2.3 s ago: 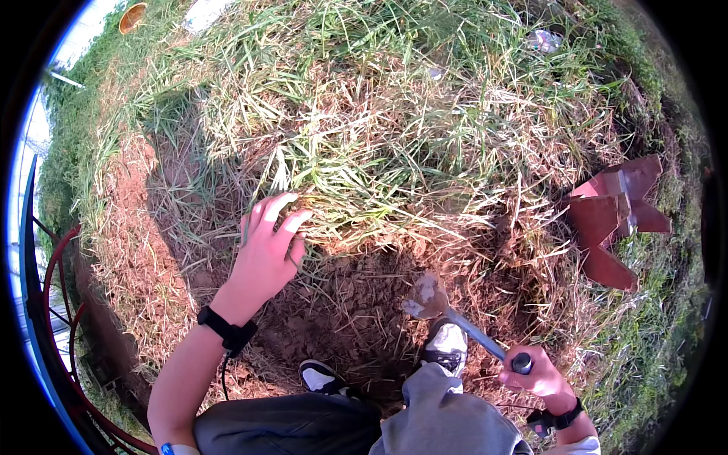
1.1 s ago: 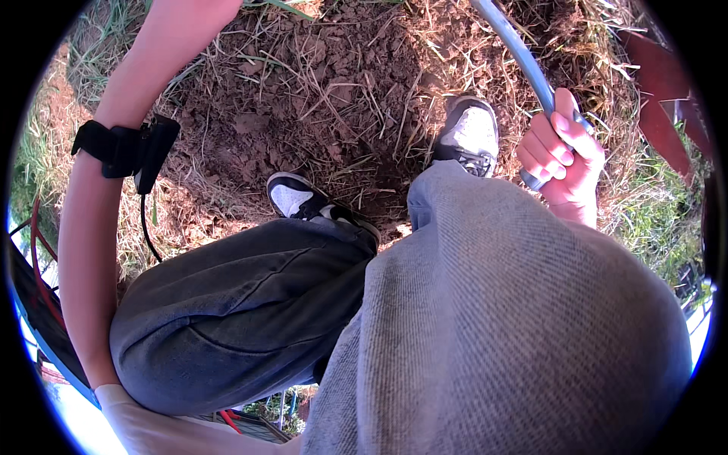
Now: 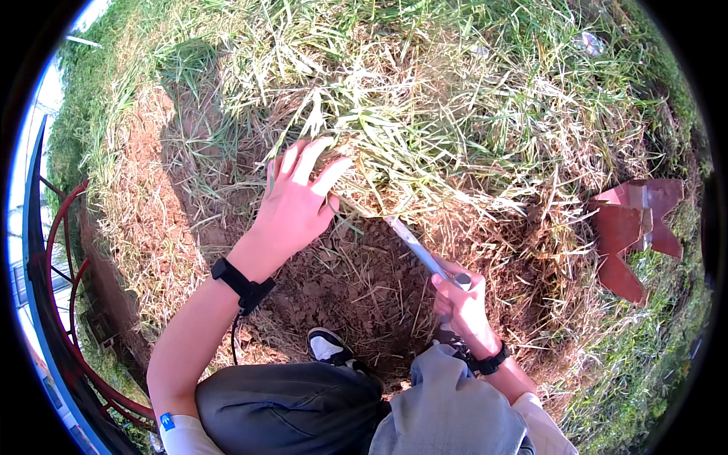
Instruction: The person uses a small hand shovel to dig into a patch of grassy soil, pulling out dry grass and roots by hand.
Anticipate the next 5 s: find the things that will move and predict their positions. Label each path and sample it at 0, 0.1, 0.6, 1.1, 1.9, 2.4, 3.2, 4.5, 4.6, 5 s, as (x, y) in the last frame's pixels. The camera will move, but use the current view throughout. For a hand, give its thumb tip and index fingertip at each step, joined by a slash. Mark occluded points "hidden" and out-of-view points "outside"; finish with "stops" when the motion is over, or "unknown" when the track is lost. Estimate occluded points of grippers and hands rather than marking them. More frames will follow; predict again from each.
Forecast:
small metal hand shovel: (415, 247) (423, 241) (487, 268) (482, 258) (518, 279) (501, 225) (550, 190) (495, 225) (492, 248) (463, 231)
left hand: (329, 197)/(345, 160) (330, 187)/(346, 148) (339, 189)/(341, 140) (341, 203)/(343, 157) (345, 210)/(363, 169) (346, 205)/(360, 174) (338, 215)/(353, 182) (336, 205)/(349, 165) (337, 205)/(346, 167) (350, 184)/(351, 152)
right hand: (435, 277)/(432, 258) (453, 269)/(445, 252) (546, 296)/(535, 316) (491, 295)/(497, 272) (545, 341)/(545, 314) (500, 255)/(507, 237) (568, 209)/(566, 198) (537, 252)/(515, 238) (524, 287)/(524, 261) (482, 264)/(482, 262)

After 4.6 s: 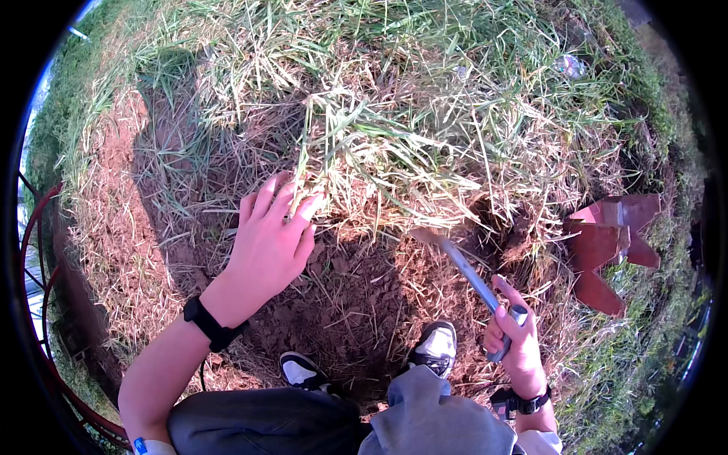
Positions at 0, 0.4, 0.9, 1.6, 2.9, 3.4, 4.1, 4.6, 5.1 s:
small metal hand shovel: (468, 271) (438, 255) (436, 202) (381, 239) (428, 286) (446, 287) (444, 278) (428, 302) (442, 265)
left hand: (309, 229)/(319, 190) (323, 209)/(325, 174) (301, 224)/(307, 205) (306, 217)/(305, 199) (295, 202)/(298, 194) (284, 220)/(285, 214) (309, 246)/(316, 229) (317, 240)/(317, 231) (316, 241)/(318, 231)
right hand: (502, 309)/(500, 282) (458, 288)/(458, 285) (467, 229)/(450, 230) (388, 254)/(391, 269) (454, 322)/(455, 322) (482, 326)/(481, 329) (489, 295)/(503, 312) (466, 334)/(468, 347) (480, 274)/(494, 287)

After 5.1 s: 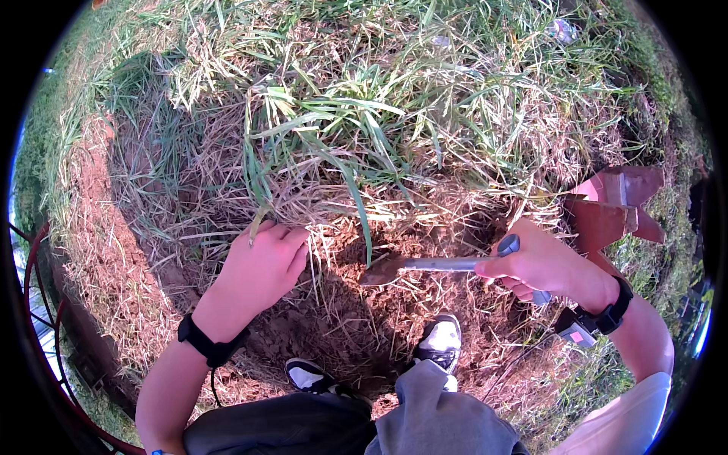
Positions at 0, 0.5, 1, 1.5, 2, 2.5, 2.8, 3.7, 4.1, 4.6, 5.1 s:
small metal hand shovel: (438, 265) (425, 290) (410, 301) (454, 307) (436, 299) (416, 306) (446, 315) (426, 305) (433, 286) (433, 292) (423, 297)
left hand: (301, 251)/(301, 239) (306, 249)/(307, 239) (311, 254)/(310, 244) (304, 260)/(302, 250) (299, 266)/(300, 255) (306, 262)/(293, 262) (321, 287)/(298, 284) (312, 286)/(303, 278) (299, 285)/(291, 276) (304, 290)/(299, 275) (302, 298)/(293, 288)
right hand: (480, 274)/(495, 286) (460, 316)/(471, 327) (441, 336)/(447, 342) (496, 334)/(506, 337) (464, 320)/(475, 324) (436, 343)/(445, 344) (481, 345)/(490, 341) (449, 339)/(459, 340) (461, 308)/(470, 312) (456, 311)/(464, 309) (441, 323)/(452, 321)

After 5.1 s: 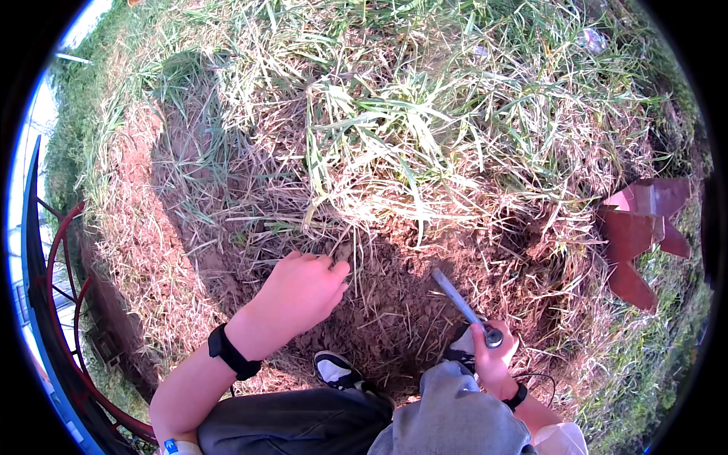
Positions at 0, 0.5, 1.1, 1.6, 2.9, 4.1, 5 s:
small metal hand shovel: (456, 299) (481, 311) (471, 298) (457, 308) (466, 292) (505, 320) (474, 290)
left hand: (340, 289)/(332, 279) (344, 286)/(336, 275) (348, 276)/(340, 266) (376, 281)/(364, 275) (364, 292)/(347, 289) (350, 283)/(345, 275) (354, 298)/(350, 289)
right hand: (472, 326)/(482, 325) (506, 342)/(516, 338) (493, 325)/(502, 324) (467, 338)/(470, 336) (476, 325)/(482, 323) (516, 356)/(524, 347) (479, 318)/(485, 307)

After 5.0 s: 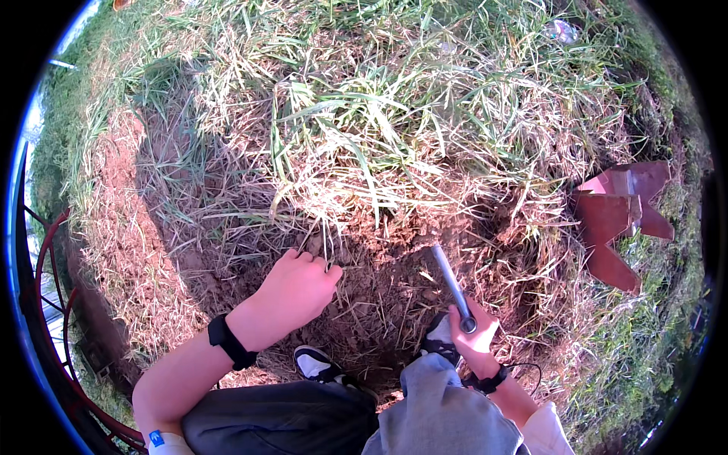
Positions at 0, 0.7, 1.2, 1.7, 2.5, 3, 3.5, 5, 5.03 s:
small metal hand shovel: (449, 279) (453, 251) (434, 276) (431, 284) (426, 266) (440, 272) (459, 273) (435, 258) (433, 265)
left hand: (328, 289)/(323, 280) (318, 287)/(312, 276) (322, 285)/(317, 274) (313, 283)/(307, 275) (328, 269)/(323, 260) (333, 289)/(326, 280) (319, 296)/(312, 287) (321, 290)/(313, 284) (321, 288)/(314, 282)
right hand: (455, 306)/(461, 295) (485, 270)/(493, 275) (455, 297)/(459, 305) (441, 312)/(445, 312) (446, 284)/(459, 295) (457, 291)/(466, 289) (489, 295)/(493, 285) (456, 285)/(472, 298) (450, 284)/(465, 298)

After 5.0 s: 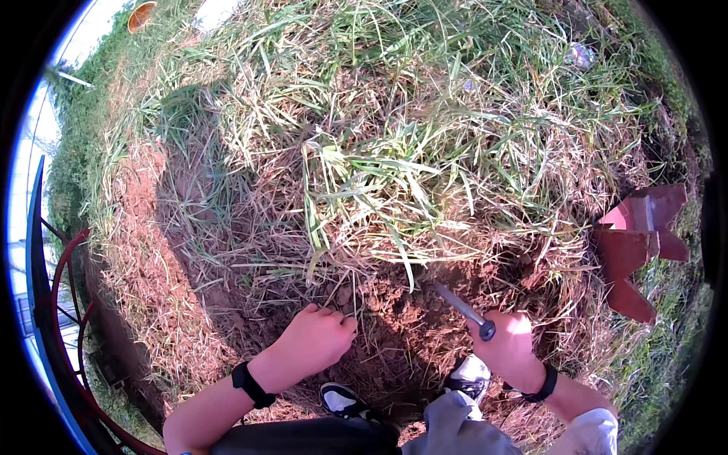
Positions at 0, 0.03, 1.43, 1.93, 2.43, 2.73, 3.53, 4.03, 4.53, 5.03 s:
small metal hand shovel: (457, 304) (456, 310) (452, 308) (454, 313) (457, 307) (483, 319) (453, 326) (457, 325) (455, 316) (461, 324)
left hand: (347, 336)/(340, 331) (347, 334)/(340, 328) (347, 333)/(342, 327) (359, 333)/(355, 325) (351, 340)/(346, 332) (341, 336)/(338, 327) (368, 329)/(359, 321) (378, 340)/(375, 332) (382, 332)/(376, 325) (376, 328)/(369, 323)
right hand: (477, 329)/(492, 340) (472, 328)/(486, 340) (466, 325)/(480, 337) (469, 329)/(484, 337) (472, 323)/(485, 330) (509, 339)/(527, 344) (470, 345)/(482, 351) (473, 347)/(485, 352) (475, 337)/(495, 340) (480, 344)/(494, 348)

